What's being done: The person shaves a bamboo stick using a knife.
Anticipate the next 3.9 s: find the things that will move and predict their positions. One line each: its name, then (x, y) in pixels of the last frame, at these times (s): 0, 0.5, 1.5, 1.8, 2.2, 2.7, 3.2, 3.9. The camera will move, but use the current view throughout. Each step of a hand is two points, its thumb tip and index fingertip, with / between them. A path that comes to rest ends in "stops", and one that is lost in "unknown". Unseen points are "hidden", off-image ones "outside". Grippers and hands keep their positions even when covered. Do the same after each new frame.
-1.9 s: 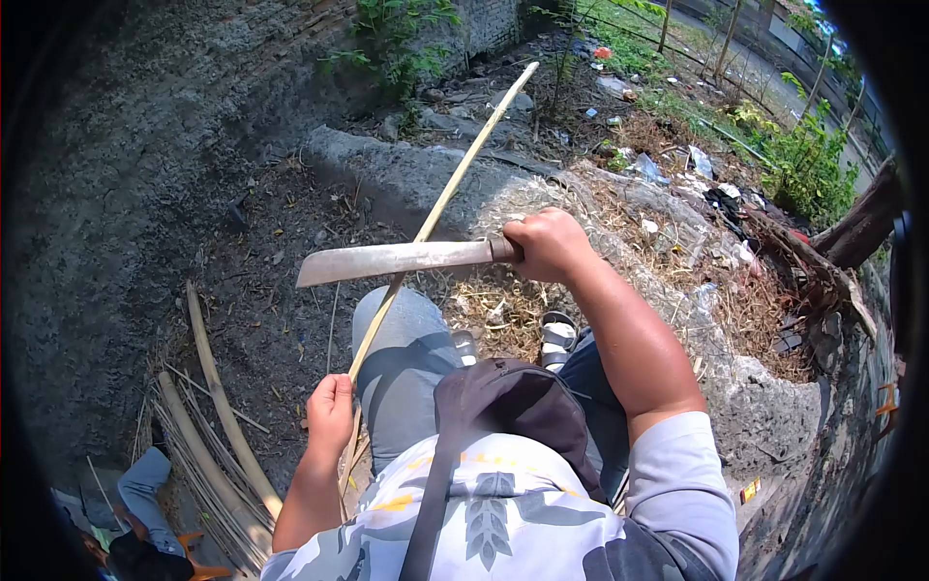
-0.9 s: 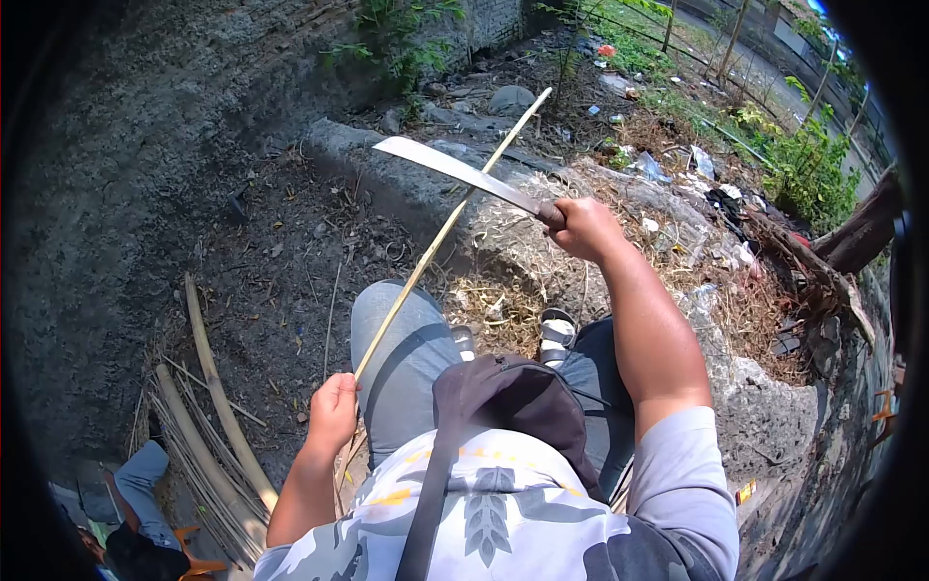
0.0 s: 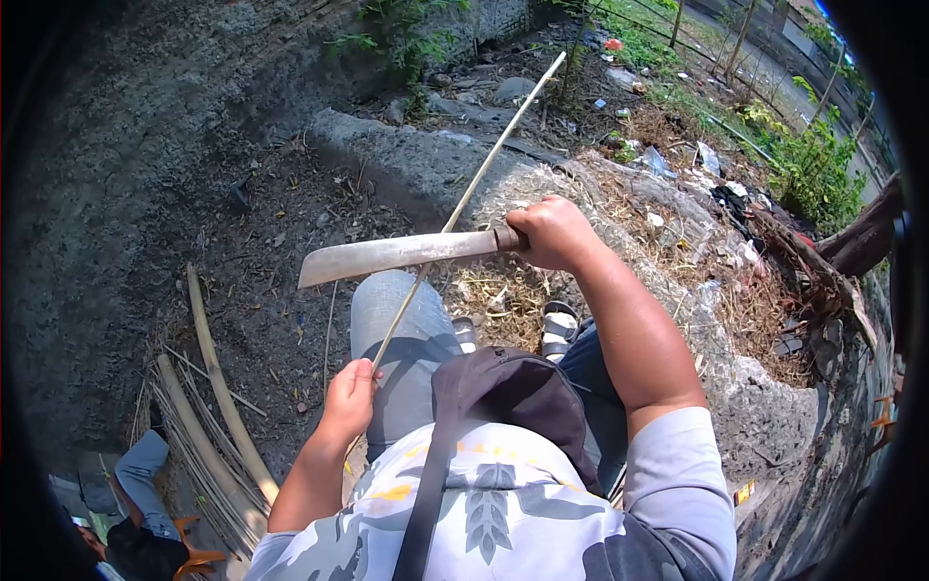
long thin bamboo stick: (428, 261) (411, 233) (377, 215) (391, 187) (469, 122) (448, 132) (401, 206) (387, 225)
machete with wooden handle: (418, 250) (427, 184) (680, 263) (725, 284) (607, 189) (467, 205) (429, 294) (430, 286)
left hand: (365, 361)/(379, 379) (348, 349)/(364, 368) (339, 345)/(346, 358) (355, 332)/(357, 341) (455, 317)/(429, 293) (466, 345)/(437, 306) (423, 362)/(396, 344) (415, 361)/(393, 344)
right hand: (520, 243)/(526, 233) (513, 250)/(529, 236) (645, 427)/(643, 437) (695, 331)/(692, 335) (585, 249)/(563, 247) (448, 297)/(443, 294) (801, 549)/(825, 480) (720, 548)/(726, 499)

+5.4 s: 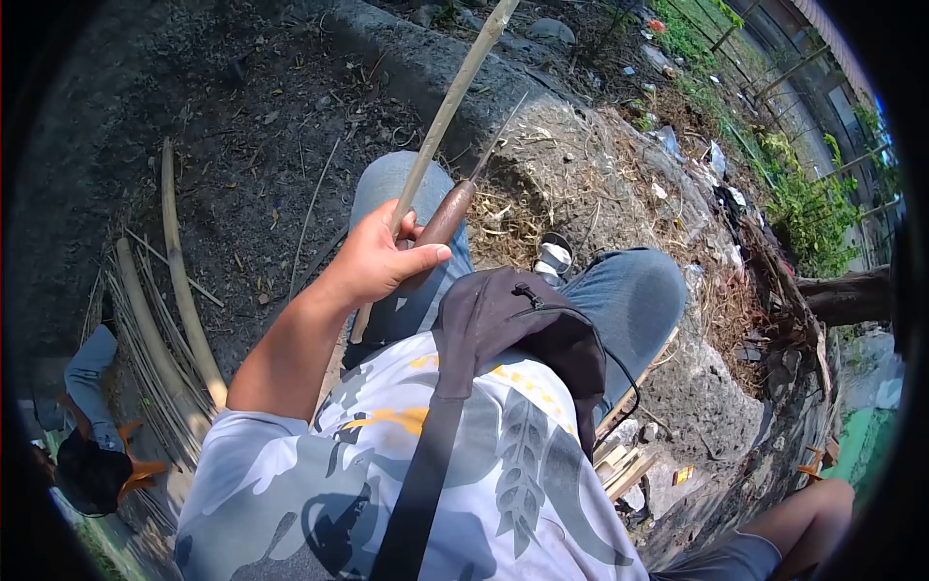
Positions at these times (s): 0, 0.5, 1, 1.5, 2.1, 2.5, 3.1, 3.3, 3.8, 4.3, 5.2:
long thin bamboo stick: (453, 97) (476, 9) outside (473, 42) (520, 88) (525, 94) (518, 101) (526, 95) (521, 88) (512, 104) (517, 112)
machete with wooden handle: (479, 168) (491, 124) (533, 61) (596, 50) (488, 93) (485, 113) (546, 71) (572, 65) (475, 121) (494, 113) (472, 141)
left hand: (445, 257)/(410, 230) (455, 237)/(412, 205) (489, 193)/(457, 179) (397, 164)/(403, 196) (421, 182)/(415, 205) (422, 187)/(414, 209) (419, 194)/(413, 214) (422, 192)/(416, 213) stops
right hand: (767, 517)/(775, 478) (744, 173)/(684, 211) (493, 125)/(479, 139) (583, 155)/(594, 153) (555, 169)/(579, 162) (568, 171)/(584, 166) (599, 154)/(612, 153) (605, 154)/(619, 152) (566, 169)/(581, 163) (580, 167)/(589, 165) (568, 182)/(579, 176)

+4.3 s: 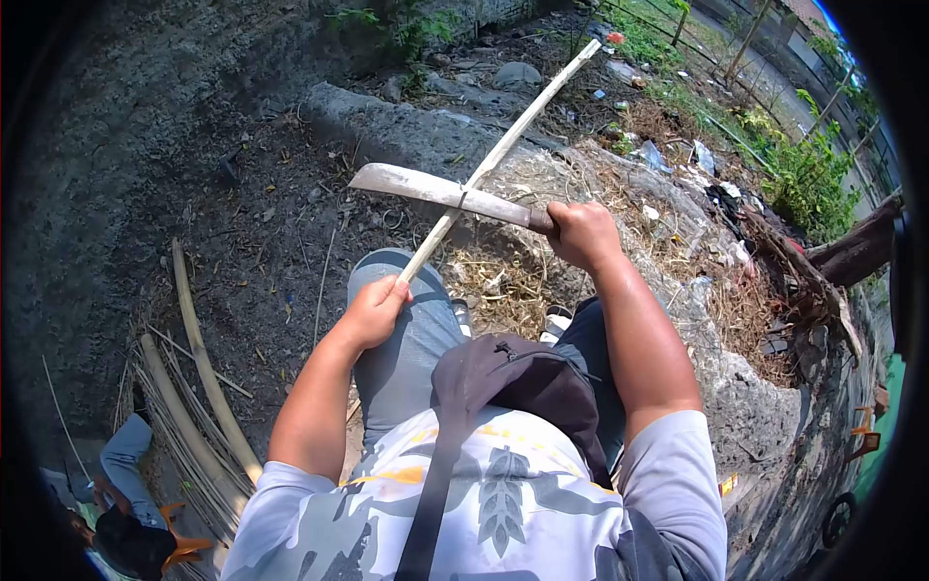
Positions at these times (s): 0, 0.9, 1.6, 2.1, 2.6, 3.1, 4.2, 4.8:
long thin bamboo stick: (472, 183) (477, 190) (492, 197) (511, 191) (518, 181) (488, 167) (477, 170) (480, 201)
machete with wooden handle: (457, 196) (442, 229) (477, 168) (468, 193) (484, 195) (444, 196) (521, 122) (508, 126)
left hand: (405, 283)/(407, 303) (405, 283)/(408, 304) (421, 294)/(421, 317) (400, 343)/(404, 368) (406, 319)/(409, 334) (396, 286)/(401, 304) (402, 297)/(409, 315) (416, 308)/(421, 330)
right hand: (549, 228)/(558, 224) (541, 246)/(550, 238) (568, 222)/(572, 213) (569, 236)/(578, 228) (569, 253)/(582, 235) (547, 218)/(555, 208) (581, 200)/(587, 192) (569, 198)/(575, 190)

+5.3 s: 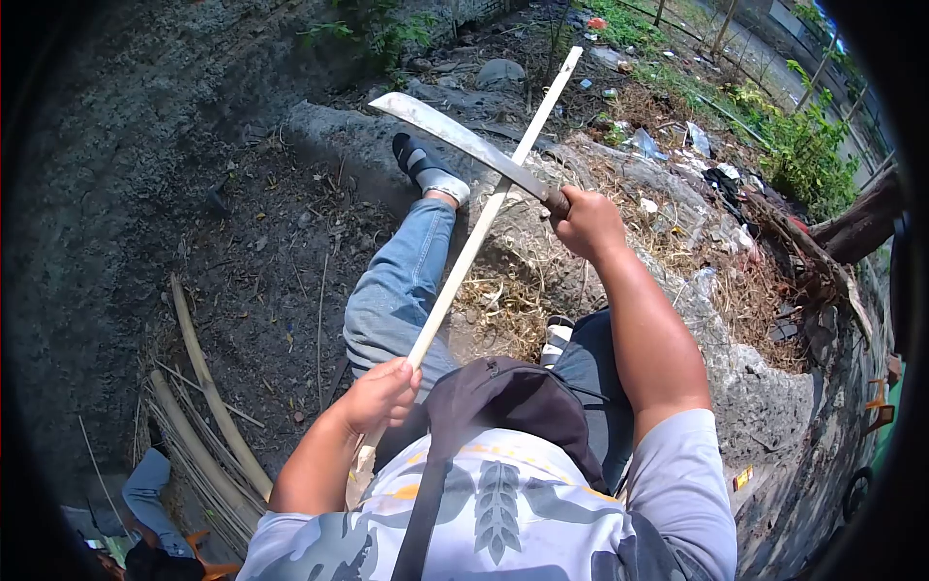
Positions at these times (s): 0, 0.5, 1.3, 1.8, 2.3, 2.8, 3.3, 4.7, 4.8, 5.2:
long thin bamboo stick: (473, 243) (461, 233) (450, 205) (469, 225) (458, 215) (444, 209) (442, 227) (411, 209) (404, 211) (448, 221)
machete with wooden handle: (476, 147) (435, 213) (417, 250) (580, 99) (428, 247) (461, 163) (431, 224) (473, 149) (501, 128) (420, 236)
left hand: (408, 361)/(412, 384) (410, 343)/(418, 359) (406, 340)/(413, 354) (385, 359)/(390, 374) (399, 342)/(391, 351) (375, 339)/(366, 344) (373, 340)/(366, 342) (366, 337)/(365, 342) (359, 338)/(359, 344) (395, 348)/(384, 350)
right hand: (559, 215)/(564, 205) (542, 238)/(547, 229) (523, 247)/(526, 237) (586, 193)/(595, 193) (530, 251)/(533, 238) (543, 223)/(554, 214) (534, 243)/(541, 228) (540, 213)/(555, 210) (549, 205)/(564, 204) (528, 241)/(527, 228)

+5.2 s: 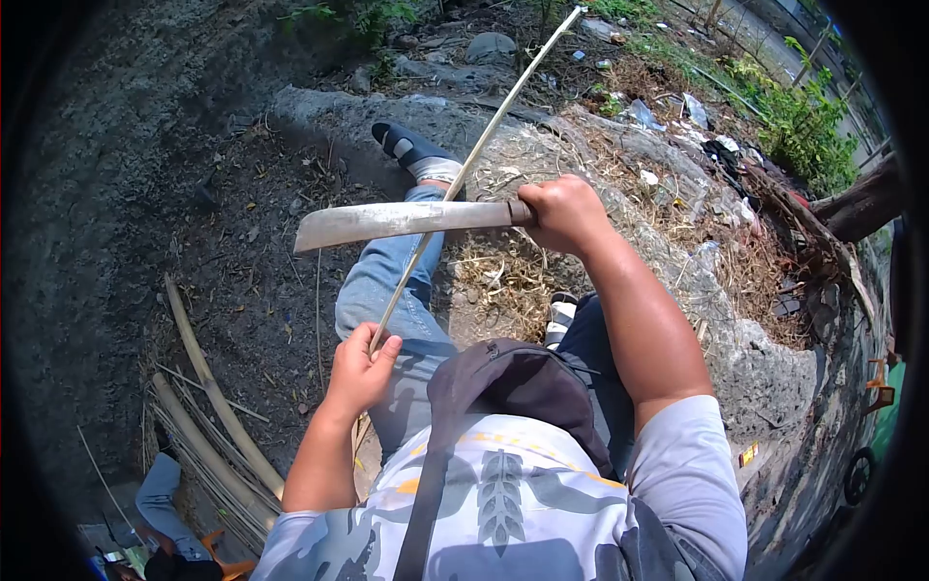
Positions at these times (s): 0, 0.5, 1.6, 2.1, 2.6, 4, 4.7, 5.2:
long thin bamboo stick: (446, 200) (444, 195) (462, 189) (458, 200) (454, 228) (433, 192) (444, 205) (453, 225)
machete with wooden handle: (417, 218) (422, 214) (408, 198) (437, 159) (494, 106) (394, 221) (426, 178) (432, 176)
left hand: (397, 339)/(385, 340) (400, 349)/(389, 353) (433, 332)/(422, 336) (424, 344)/(412, 348) (399, 381)/(386, 382) (401, 350)/(385, 346) (422, 354)/(408, 349) (410, 368)/(398, 361)
right hand: (532, 219)/(531, 205) (535, 224)/(536, 210) (525, 222)/(525, 204) (544, 201)/(545, 190) (553, 178)/(563, 172) (520, 228)/(519, 212) (540, 205)/(536, 193) (544, 209)/(543, 196)

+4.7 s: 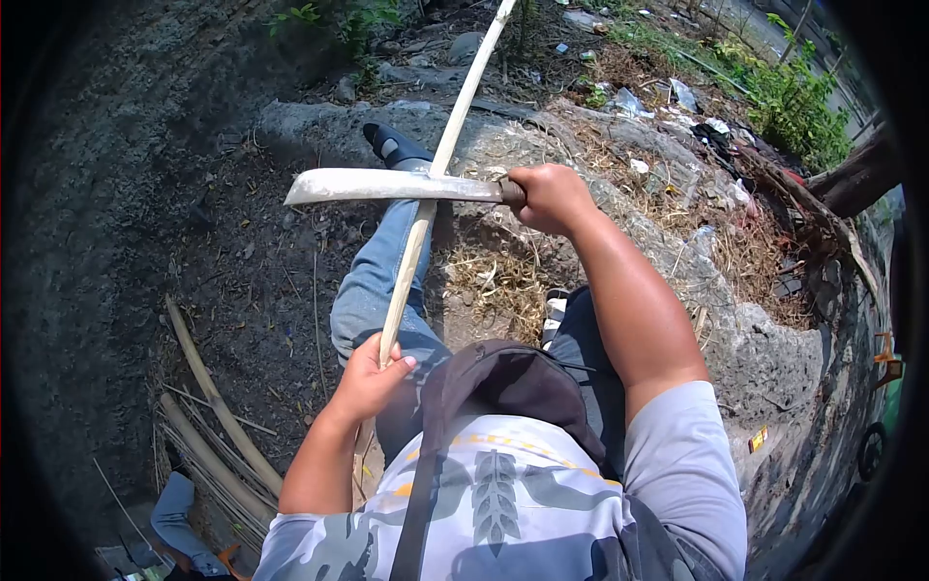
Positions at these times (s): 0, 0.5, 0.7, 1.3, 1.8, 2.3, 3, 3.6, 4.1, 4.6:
long thin bamboo stick: (425, 212) (436, 231) (428, 237) (421, 247) (431, 260) (427, 251) (409, 288) (409, 303) (404, 293) (404, 284)
machete with wooden handle: (406, 186) (412, 184) (409, 188) (433, 143) (409, 234) (427, 189) (450, 136) (507, 107) (467, 111) (445, 139)
left hand: (413, 361)/(399, 356) (403, 376)/(391, 369) (388, 388)/(376, 383) (387, 406)/(370, 402) (396, 411)/(383, 402) (384, 410)/(366, 409) (366, 417)/(357, 420) (363, 437)/(354, 436) (370, 439)/(352, 421) (366, 395)/(357, 408)
right hand: (522, 203)/(518, 192) (526, 207)/(525, 195) (529, 204)/(524, 191) (538, 188)/(536, 179) (520, 221)/(515, 208) (543, 197)/(538, 182) (541, 188)/(554, 180) (588, 178)/(589, 171) (577, 162)/(579, 157) (558, 181)/(559, 169)

